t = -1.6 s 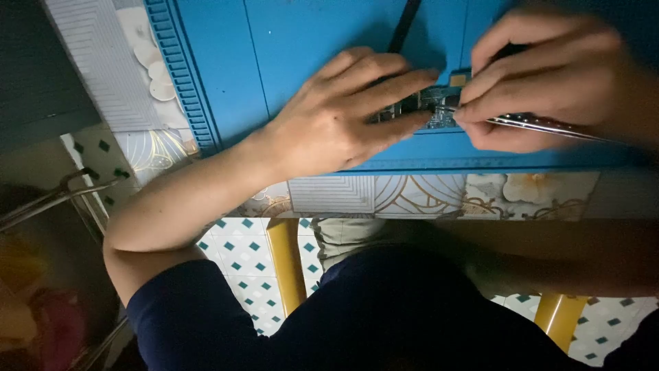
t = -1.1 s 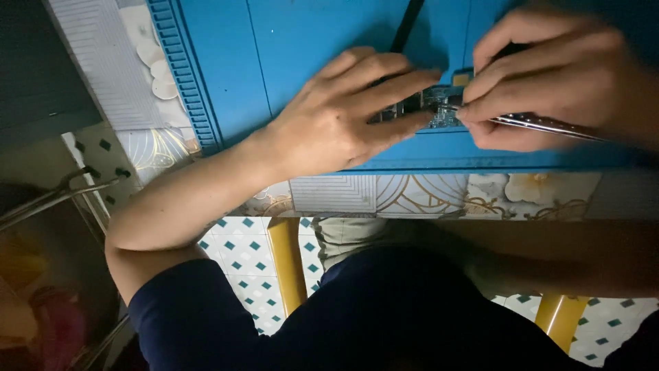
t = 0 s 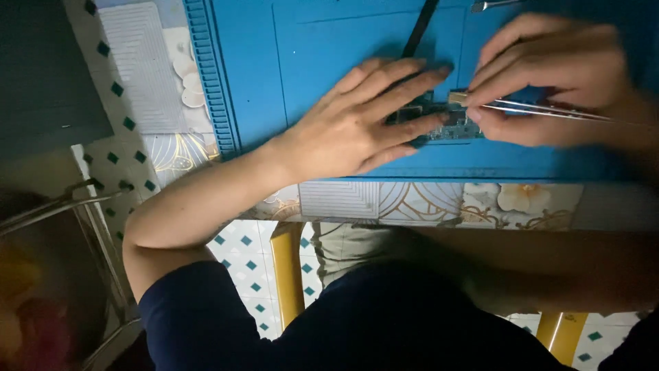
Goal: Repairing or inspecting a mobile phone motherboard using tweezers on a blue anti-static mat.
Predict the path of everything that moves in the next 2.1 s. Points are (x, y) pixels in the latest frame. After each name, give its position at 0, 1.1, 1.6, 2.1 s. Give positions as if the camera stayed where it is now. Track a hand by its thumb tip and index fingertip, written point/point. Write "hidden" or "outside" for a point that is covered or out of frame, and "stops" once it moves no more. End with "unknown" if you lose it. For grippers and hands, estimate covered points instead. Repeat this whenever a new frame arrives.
silver tweezers: (530, 108) (505, 139) (540, 110) (517, 87)
left hand: (425, 151)/(440, 122) (426, 139)/(427, 98) (411, 105)/(416, 56) unknown
right hand: (462, 120)/(470, 99) (465, 147)/(465, 131) (461, 122)/(477, 106) (465, 94)/(463, 80)

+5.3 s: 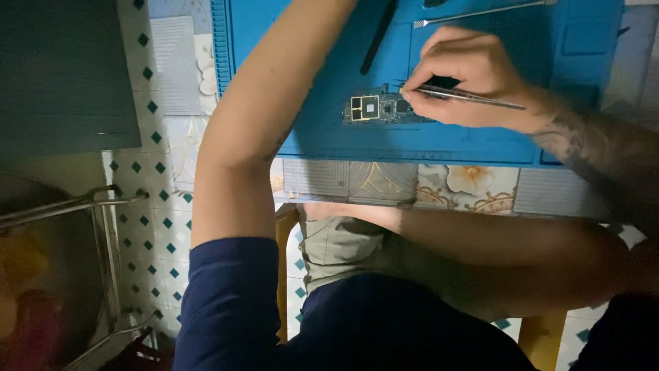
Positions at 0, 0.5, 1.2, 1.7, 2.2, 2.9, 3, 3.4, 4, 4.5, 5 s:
silver tweezers: (460, 96) (461, 98) (453, 97) (448, 95) (448, 95) (449, 95) (451, 95) (455, 84) (475, 81) (474, 84) (483, 74)
black tweezers: (381, 31) (381, 31) (381, 31) (381, 31) (365, 9) (362, 6) (361, 4) (359, 5) hidden hidden hidden
right hand: (401, 94)/(406, 87) (401, 95)/(406, 88) (392, 95)/(397, 86) (390, 94)/(394, 86) (391, 93)/(394, 85) (392, 92)/(397, 84) (392, 90)/(398, 82) (397, 87)/(401, 73) (406, 90)/(421, 83) (411, 84)/(423, 80) (452, 103)/(454, 92)

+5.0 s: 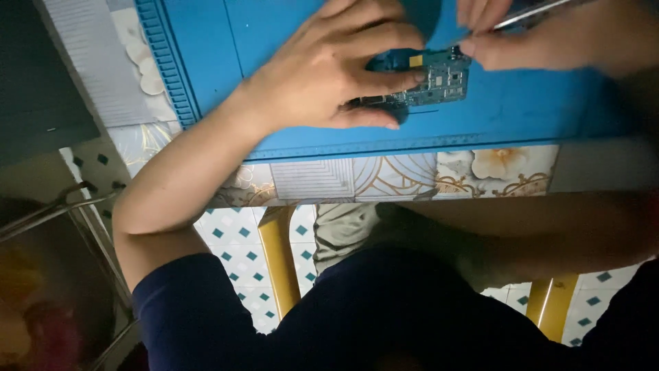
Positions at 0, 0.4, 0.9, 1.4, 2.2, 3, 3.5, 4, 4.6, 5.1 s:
silver tweezers: (525, 15) (549, 47) (543, 50) (543, 49) (535, 44) (519, 76) (522, 73) (521, 72) (523, 75) (510, 47)
green phone motherboard: (412, 82) (416, 79) (415, 80) (414, 81) (402, 87) (397, 90) (399, 88) (398, 89) (400, 90) (392, 91)
left hand: (406, 127)/(413, 79) (409, 112)/(416, 71) (410, 114)/(416, 75) (407, 113)/(416, 73) (398, 108)/(418, 70) (392, 109)/(411, 74) (392, 108)/(410, 75) (392, 108)/(406, 75) (393, 115)/(407, 79) (299, 237)/(303, 214)
right hand: (480, 59)/(484, 45) (477, 91)/(499, 76) (473, 96)/(495, 82) (474, 96)/(495, 80) (467, 91)/(488, 75) (446, 115)/(463, 98) (445, 110)/(465, 96) (446, 109)/(468, 94) (452, 121)/(470, 100) (493, 69)/(486, 51)

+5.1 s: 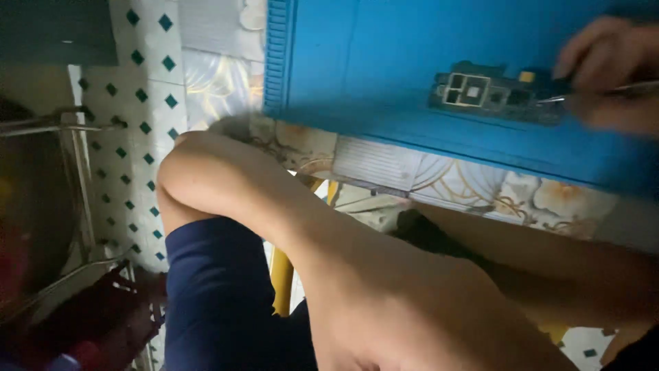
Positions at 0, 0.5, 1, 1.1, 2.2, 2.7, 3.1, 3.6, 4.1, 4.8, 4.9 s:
silver tweezers: (602, 94) (602, 95) (603, 98) (595, 102) (555, 114) (557, 118) (555, 119) (563, 126) (625, 57) (627, 60) (624, 55)
green phone motherboard: (495, 96) (495, 96) (495, 96) (493, 97) (484, 91) (483, 91) (480, 93) (485, 93) (498, 92) (510, 101) (511, 101)
left hand: (471, 188)/(484, 167) (447, 337)/(493, 320) (453, 113)/(490, 76) (456, 106)/(486, 86) (442, 105)/(479, 87) (441, 106)/(479, 85) (442, 106)/(480, 86) (442, 107)/(480, 89) (477, 116)/(508, 57) (486, 113)/(522, 76) (493, 115)/(522, 77)
right hand: (575, 109)/(580, 90) (574, 114)/(567, 96) (531, 115)/(547, 105) (511, 116)/(535, 107) (471, 108)/(497, 106) (476, 122)/(502, 113) (470, 113)/(498, 110) (476, 130)/(504, 120) (548, 29)/(565, 9) (556, 15)/outside (551, 18)/outside

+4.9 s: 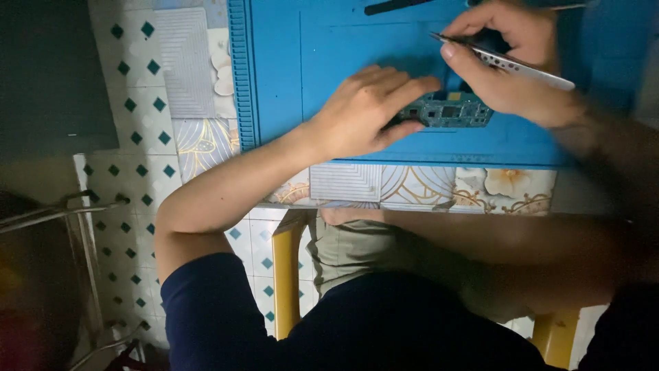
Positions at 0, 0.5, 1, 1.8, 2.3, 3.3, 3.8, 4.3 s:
silver tweezers: (505, 62) (494, 66) (494, 71) (482, 124) (472, 138) (454, 125) (457, 129) (453, 119)
green phone motherboard: (437, 111) (437, 110) (434, 106) (423, 107) (413, 111) hidden hidden (404, 108)
left hand: (426, 125)/(435, 91) (416, 118)/(440, 89) (423, 120)/(429, 86) (378, 109)/(387, 83) (379, 111)/(396, 94) unknown
right hand: (444, 46)/(448, 32) (434, 51)/(439, 44) (432, 54)/(437, 45) (422, 126)/(429, 113) (442, 144)/(434, 132) (422, 125)/(414, 117) (432, 126)/(415, 117) (418, 124)/(420, 116)

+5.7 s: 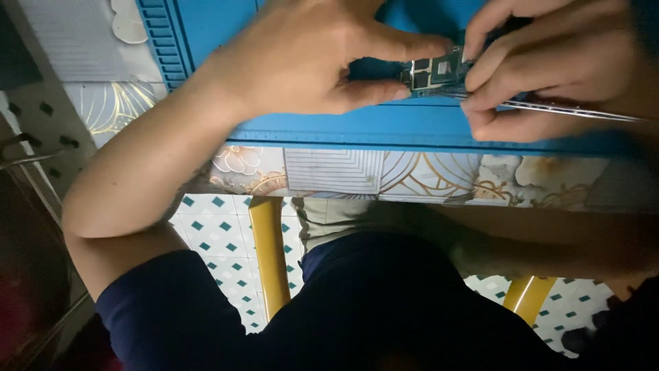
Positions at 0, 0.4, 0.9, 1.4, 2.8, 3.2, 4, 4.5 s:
silver tweezers: (541, 108) (531, 111) (534, 114) (534, 115) (556, 122) (543, 123) (535, 121) (536, 121)
green phone motherboard: (456, 71) (455, 71) (454, 71) (453, 72) (452, 72) (448, 76) stops
left hand: (410, 83)/(440, 41) (407, 85)/(442, 42) (407, 86)/(441, 43) (406, 85)/(439, 43) (414, 88)/(452, 52) (415, 88)/(448, 54) (411, 87)/(440, 47) (411, 86)/(439, 49)
right hand: (463, 118)/(482, 98) (459, 123)/(484, 100) (456, 118)/(484, 106) (453, 123)/(481, 108) (454, 109)/(478, 117) (447, 114)/(468, 112) (445, 113)/(464, 105) (442, 109)/(454, 105)

